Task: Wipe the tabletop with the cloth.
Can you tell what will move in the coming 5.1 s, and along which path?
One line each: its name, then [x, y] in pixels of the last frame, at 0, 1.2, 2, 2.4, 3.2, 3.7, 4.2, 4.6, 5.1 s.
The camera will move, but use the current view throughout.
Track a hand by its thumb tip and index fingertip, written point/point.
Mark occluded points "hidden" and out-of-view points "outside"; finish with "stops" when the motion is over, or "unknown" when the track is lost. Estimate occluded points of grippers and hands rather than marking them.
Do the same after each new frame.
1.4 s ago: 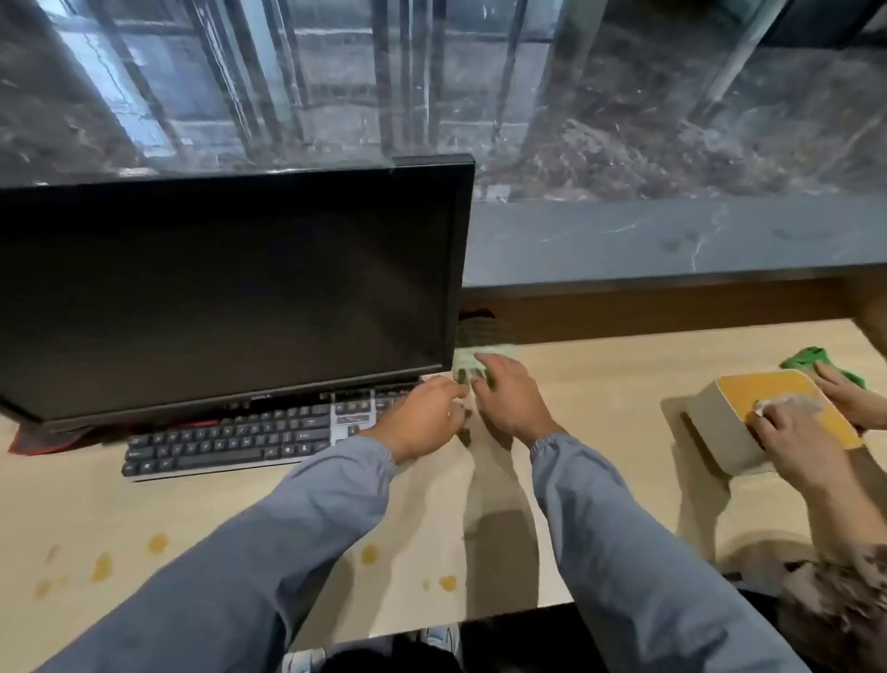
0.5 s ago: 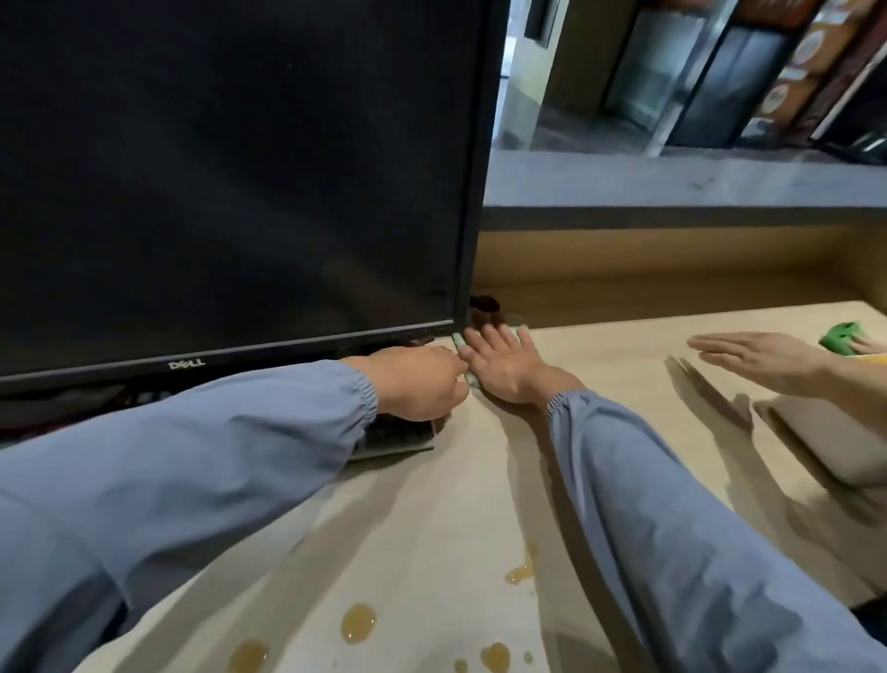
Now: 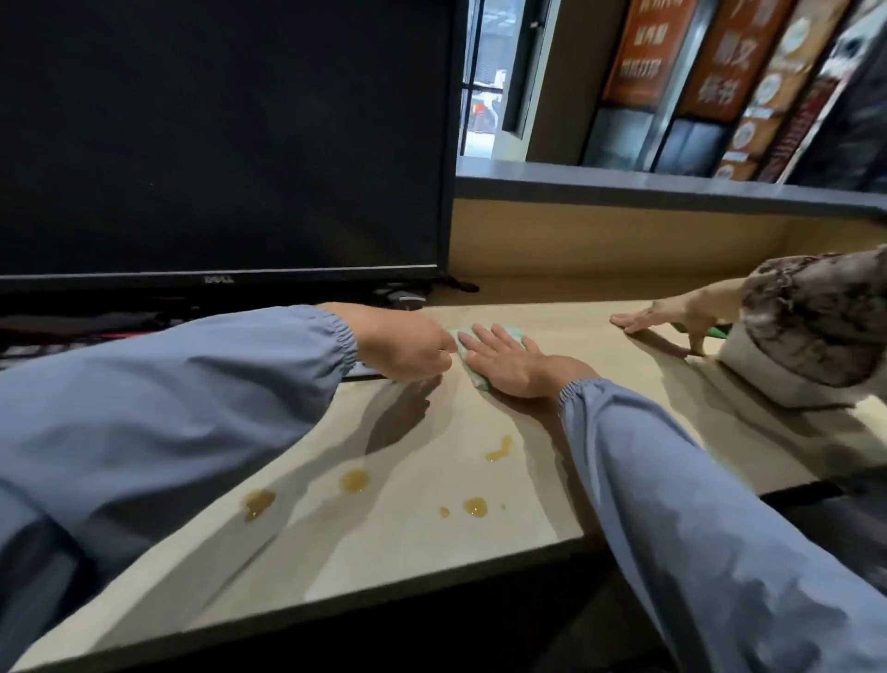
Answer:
light green patterned cloth: [493, 354] [518, 475] [466, 346] [453, 312] [465, 385] [479, 481] [425, 419] [435, 443] [426, 472]
left hand: [448, 350]/[452, 344] [382, 514]/[369, 484] [364, 478]/[351, 455] [362, 471]/[344, 449] [351, 479]/[331, 455] [339, 484]/[339, 458] [310, 492]/[324, 461] [290, 511]/[310, 469] [185, 506]/[194, 474]
right hand: [470, 352]/[462, 330] [504, 492]/[480, 437] [444, 347]/[436, 327] [436, 307]/[443, 297] [445, 387]/[428, 357] [468, 500]/[436, 451] [402, 428]/[386, 387] [415, 456]/[397, 409] [401, 488]/[384, 435]

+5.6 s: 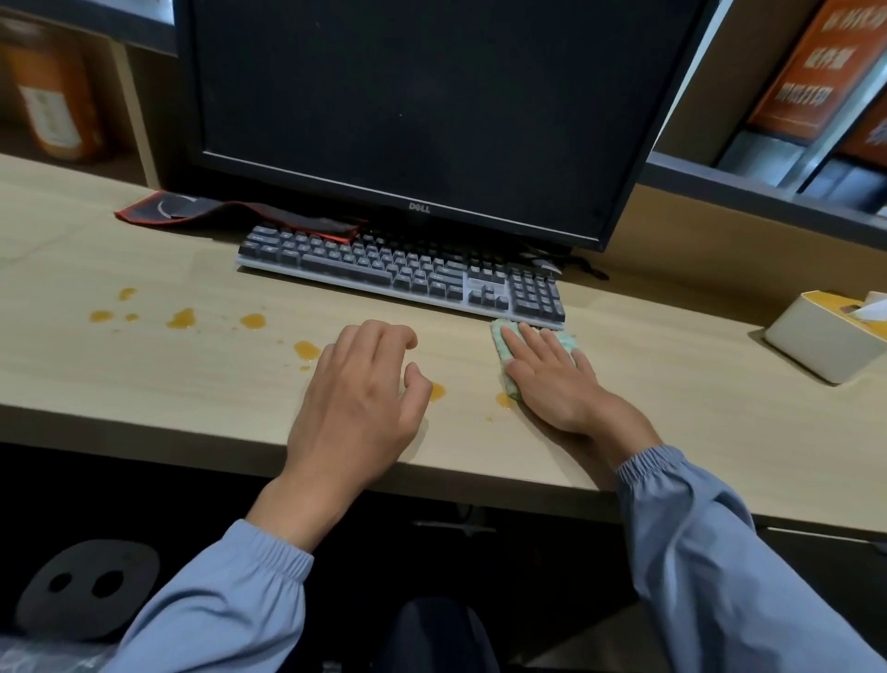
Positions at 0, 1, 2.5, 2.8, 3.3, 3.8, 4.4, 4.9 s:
light green patterned cloth: [535, 352] [546, 398] [500, 378] [490, 338] [483, 395] [456, 356] [435, 374] [409, 364]
left hand: [410, 367]/[405, 349] [404, 370]/[401, 350] [396, 368]/[396, 351] [395, 369]/[399, 353] [353, 410]/[367, 398] [330, 421]/[337, 416] [317, 434]/[321, 417] [228, 395]/[231, 389]
right hand: [514, 358]/[506, 323] [518, 401]/[510, 360] [471, 378]/[466, 339] [461, 343]/[459, 310] [450, 399]/[446, 355] [426, 357]/[425, 322] [402, 378]/[402, 335] [375, 366]/[375, 326]

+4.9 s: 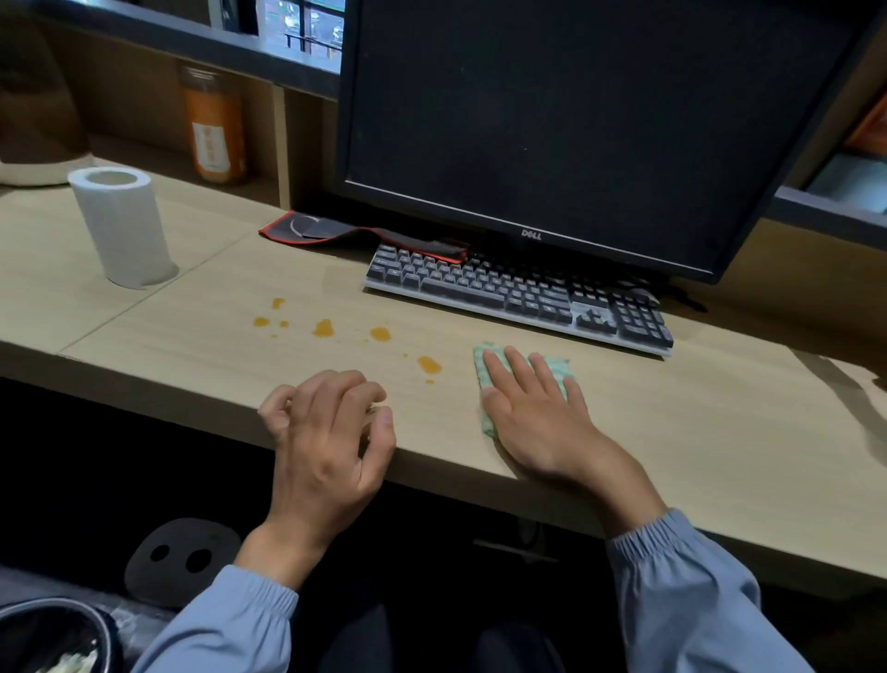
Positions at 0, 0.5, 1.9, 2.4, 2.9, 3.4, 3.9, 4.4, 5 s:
light green patterned cloth: [524, 386] [504, 349] [438, 379] [415, 341] [392, 340] [364, 357] [352, 304] [323, 370] [320, 285]
left hand: [374, 402]/[371, 395] [367, 410]/[367, 401] [319, 430]/[325, 402] [271, 431]/[279, 382] [269, 432]/[282, 382] [221, 421]/[217, 363] [217, 427]/[218, 361] [208, 425]/[218, 362] [202, 420]/[218, 361]
right hand: [494, 385]/[489, 346] [472, 352]/[472, 320] [398, 384]/[402, 340] [378, 339]/[385, 307] [354, 342]/[362, 308] [322, 360]/[328, 320] [316, 304]/[326, 277] [282, 377]/[285, 330] [287, 284]/[299, 260]

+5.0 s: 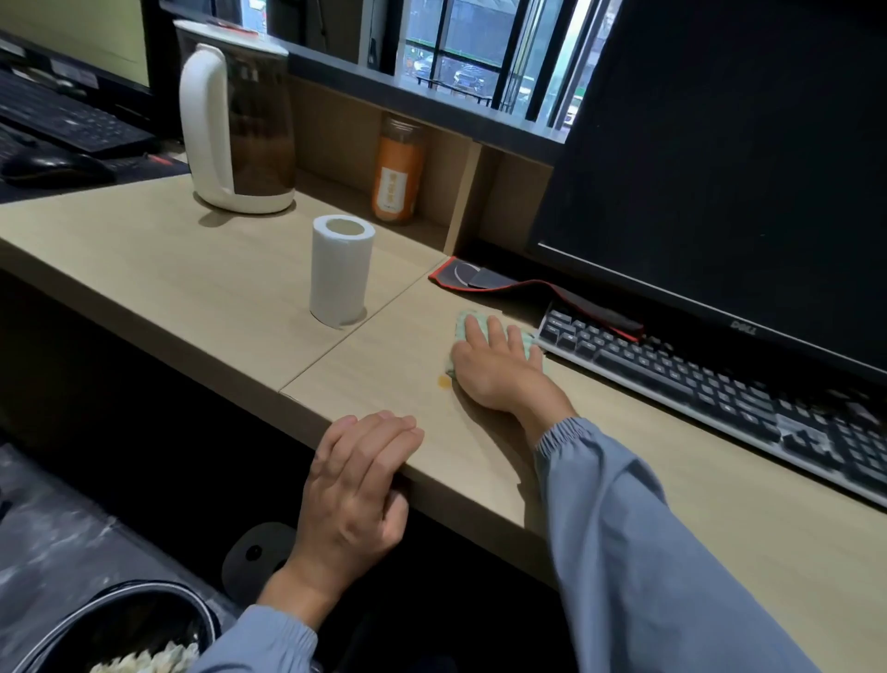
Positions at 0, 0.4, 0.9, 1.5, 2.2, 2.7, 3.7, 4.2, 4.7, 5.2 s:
light green patterned cloth: [495, 346] [489, 332] [481, 414] [460, 315] [414, 387] [436, 321] [366, 385] [379, 397] [397, 406] [375, 404]
left hand: [381, 477]/[411, 421] [380, 479]/[415, 421] [361, 468]/[382, 419] [301, 361]/[318, 354] [300, 360]/[320, 349] [294, 363]/[314, 359] [255, 341]/[294, 339] [252, 336]/[299, 337] [270, 344]/[308, 343] [249, 424]/[279, 372]
right hand: [467, 342]/[473, 316] [461, 330]/[465, 305] [441, 414]/[443, 367] [431, 314]/[434, 291] [372, 391]/[375, 345] [403, 315]/[412, 293] [310, 370]/[340, 333] [310, 417]/[348, 361] [364, 429]/[374, 362] [339, 407]/[351, 354]

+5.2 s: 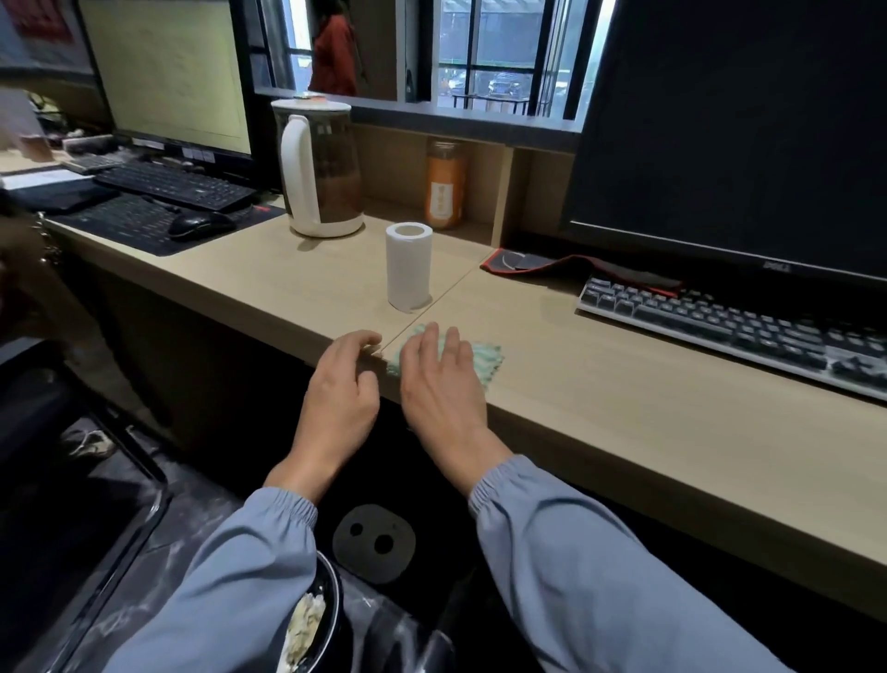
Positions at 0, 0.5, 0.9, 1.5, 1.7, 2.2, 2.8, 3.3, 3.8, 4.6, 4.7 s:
light green patterned cloth: [446, 361] [573, 407] [790, 492] outside outside outside outside outside outside outside outside
left hand: [358, 380]/[374, 342] [457, 395]/[470, 373] [602, 432]/[610, 414] [770, 470]/[773, 457] [885, 517]/[884, 498] outside outside outside outside outside outside
right hand: [420, 364]/[425, 325] [562, 427]/[553, 381] [757, 541]/[770, 469] [866, 584]/outside outside outside outside outside outside outside outside

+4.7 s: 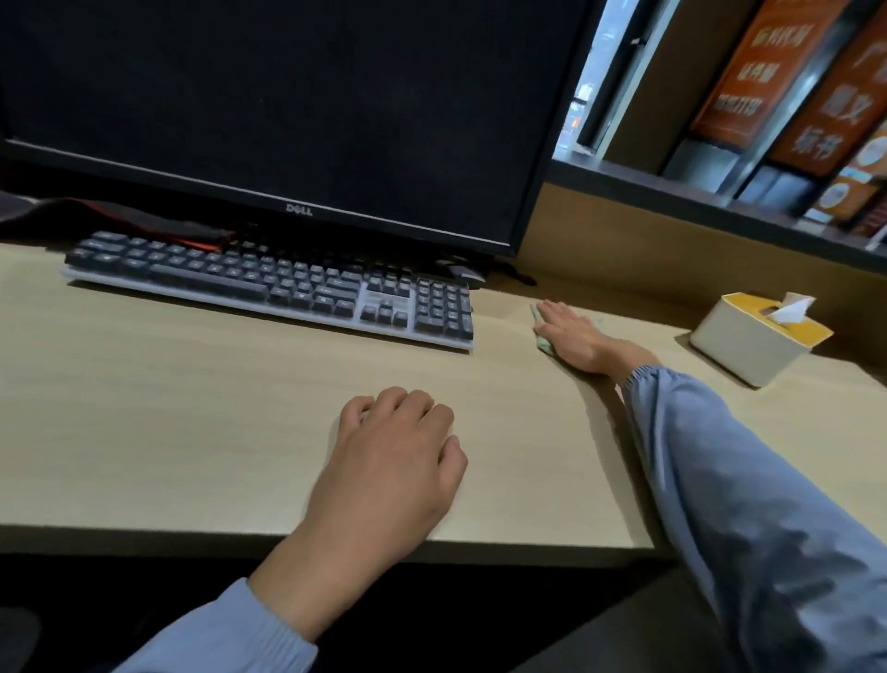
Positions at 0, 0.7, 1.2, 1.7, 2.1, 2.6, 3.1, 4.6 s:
light green patterned cloth: [561, 329] [612, 471] [535, 321] [524, 307] [534, 385] [544, 413] [502, 314] [588, 475]
left hand: [449, 436]/[447, 438] [440, 415]/[426, 394] [402, 394]/[401, 414] [395, 391]/[414, 398] [384, 391]/[410, 397] [381, 387]/[411, 393] [387, 385]/[414, 380] [391, 433]/[399, 432]
right hand: [539, 323]/[541, 303] [592, 481]/[575, 431] [517, 317]/[514, 298] [504, 304]/[504, 287] [513, 391]/[502, 356] [520, 414]/[509, 375] [479, 312]/[477, 294] [570, 486]/[550, 432]

